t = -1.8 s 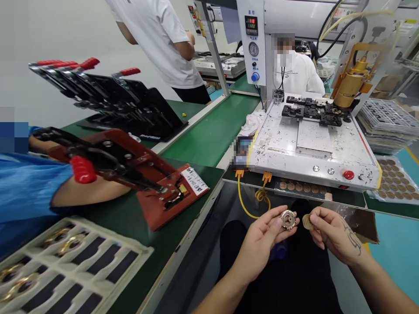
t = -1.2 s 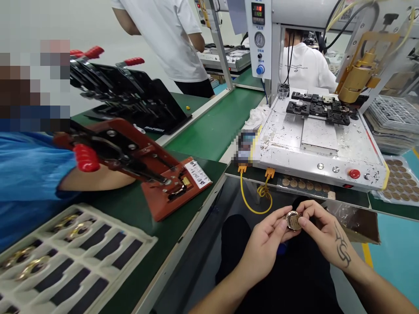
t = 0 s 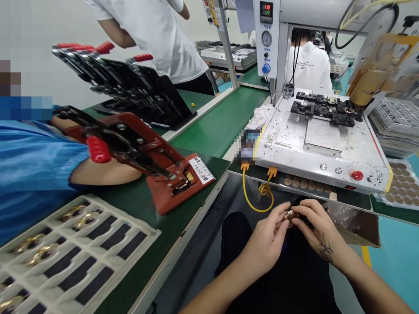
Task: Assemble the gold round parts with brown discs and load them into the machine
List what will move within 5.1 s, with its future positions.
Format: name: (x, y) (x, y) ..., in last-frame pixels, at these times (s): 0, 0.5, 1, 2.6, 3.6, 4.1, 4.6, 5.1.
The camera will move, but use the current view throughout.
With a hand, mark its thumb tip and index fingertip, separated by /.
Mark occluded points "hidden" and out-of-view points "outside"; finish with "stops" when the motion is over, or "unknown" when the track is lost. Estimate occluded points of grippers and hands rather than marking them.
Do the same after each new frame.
gold round watch case: (290, 215) (286, 211) (272, 220) (183, 177) (161, 196) stops
gold round watch case: (180, 185) (180, 185) (180, 185) (169, 184) outside hidden hidden hidden
gold round watch case: (9, 308) (9, 308) (9, 308) (9, 308) (9, 308) (9, 308) (9, 308) (5, 283)
brown disc: (291, 216) (286, 212) (272, 223) (166, 183) (114, 214) hidden hidden hidden
red-handled toggle press lever: (98, 149) (98, 149) (98, 149) (98, 149) (29, 84) (71, 160) (97, 148) (97, 148)
left hand: (291, 221)/(292, 203) (285, 216)/(287, 211) (278, 219)/(277, 220) (171, 187)/(173, 192) outside unknown
right hand: (296, 220)/(291, 213) (286, 214)/(284, 206) (279, 229)/(267, 212) (185, 181)/(190, 177) (10, 23)/(65, 75) (102, 185)/(44, 176) unknown

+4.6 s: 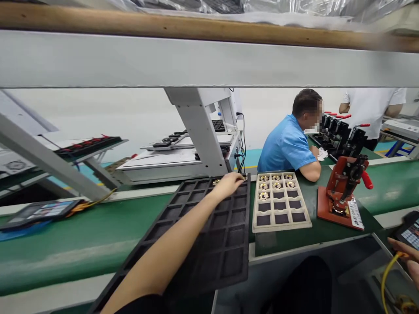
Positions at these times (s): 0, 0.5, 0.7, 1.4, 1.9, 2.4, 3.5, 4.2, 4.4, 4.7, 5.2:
gold round watch case: (264, 195) (287, 192) (385, 251) hidden hidden hidden hidden hidden hidden hidden hidden
left hand: (246, 182)/(244, 184) (289, 197)/(291, 198) (377, 246)/(387, 255) unknown

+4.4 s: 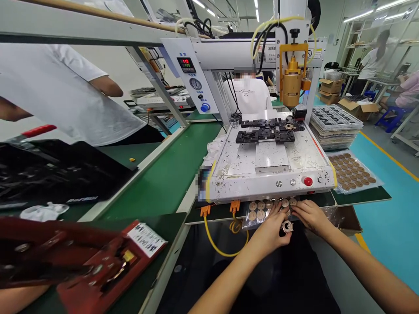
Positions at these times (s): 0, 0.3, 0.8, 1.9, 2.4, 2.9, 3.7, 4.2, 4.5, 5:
gold round watch case: (287, 227) (287, 226) (287, 221) (280, 227) (260, 250) (259, 251) (261, 255) (265, 254) (266, 251) (251, 250)
brown disc: hidden hidden (294, 205) (303, 221) (288, 237) (288, 245) (268, 254) (271, 252) (272, 250) (258, 245)
left hand: (287, 236)/(291, 222) (287, 234)/(291, 223) (288, 228)/(292, 218) (288, 234)/(280, 219) (261, 245)/(268, 233) (258, 248)/(266, 232) (262, 254)/(270, 235) (269, 256)/(272, 235) (269, 256)/(269, 233) (257, 252)/(258, 248)
right hand: (296, 214)/(289, 211) (306, 225)/(298, 225) (296, 207)/(294, 203) (304, 218)/(306, 221) (289, 231)/(295, 237) (290, 238)/(294, 246) (271, 247)/(279, 255) (273, 246)/(280, 254) (274, 247)/(276, 246) (259, 242)/(262, 243)

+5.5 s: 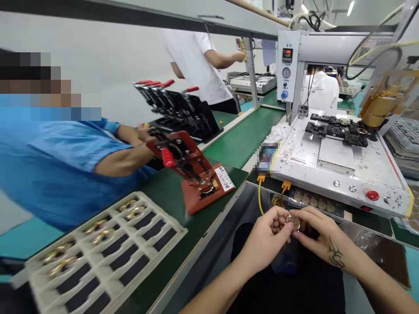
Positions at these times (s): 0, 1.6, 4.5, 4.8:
gold round watch case: (293, 222) (223, 183) (208, 189) (208, 189)
gold round watch case: (134, 212) (134, 212) (179, 198) (290, 202)
brown disc: (294, 223) (221, 184) hidden hidden
right hand: (297, 234)/(289, 214) (218, 189)/(219, 184) unknown

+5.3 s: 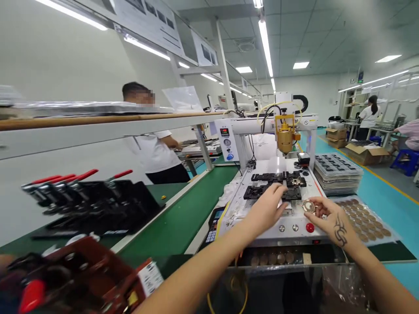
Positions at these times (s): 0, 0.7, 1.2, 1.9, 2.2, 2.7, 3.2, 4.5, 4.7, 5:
gold round watch case: (296, 181) (281, 178) (266, 176) (250, 202) (251, 203) (267, 246) (287, 279) (286, 270) (277, 281) (272, 291)
gold round watch case: (308, 207) (346, 193) (294, 178) (291, 178) (292, 180) (284, 181) (284, 181) (284, 181) hidden hidden
brown disc: hidden hidden hidden hidden hidden hidden hidden (310, 271) (298, 274) (295, 280)
left hand: (287, 202)/(290, 191) (301, 176)/(297, 175) (274, 183)/(274, 178) (253, 211)/(256, 201) (256, 211)/(259, 201) (267, 256)/(269, 245) (287, 295)/(292, 275) (289, 283)/(288, 264) (283, 294)/(277, 271) (267, 287)/(273, 277)
right hand: (303, 215)/(305, 204) (335, 199)/(334, 192) (292, 182)/(294, 182) (292, 182)/(294, 182) (292, 181)/(295, 180) (327, 221)/(334, 218) (296, 266)/(291, 263) (310, 269)/(308, 264) (298, 273)/(301, 273) (295, 275)/(300, 283)

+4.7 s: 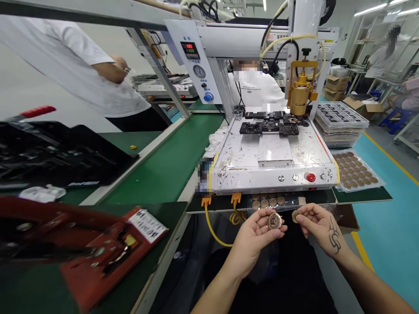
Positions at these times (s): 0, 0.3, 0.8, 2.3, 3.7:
gold round watch case: (275, 222) (271, 230) (270, 237) (275, 239) (194, 231)
brown disc: (296, 216) (293, 220) (294, 232) (276, 240) (194, 231)
left hand: (283, 232)/(275, 214) (268, 230)/(272, 219) (264, 236)/(272, 223) (275, 246)/(278, 229) outside
right hand: (297, 216)/(297, 214) (294, 218)/(297, 222) (296, 226)/(302, 235) (280, 236)/(287, 244) (200, 241)/(190, 227)

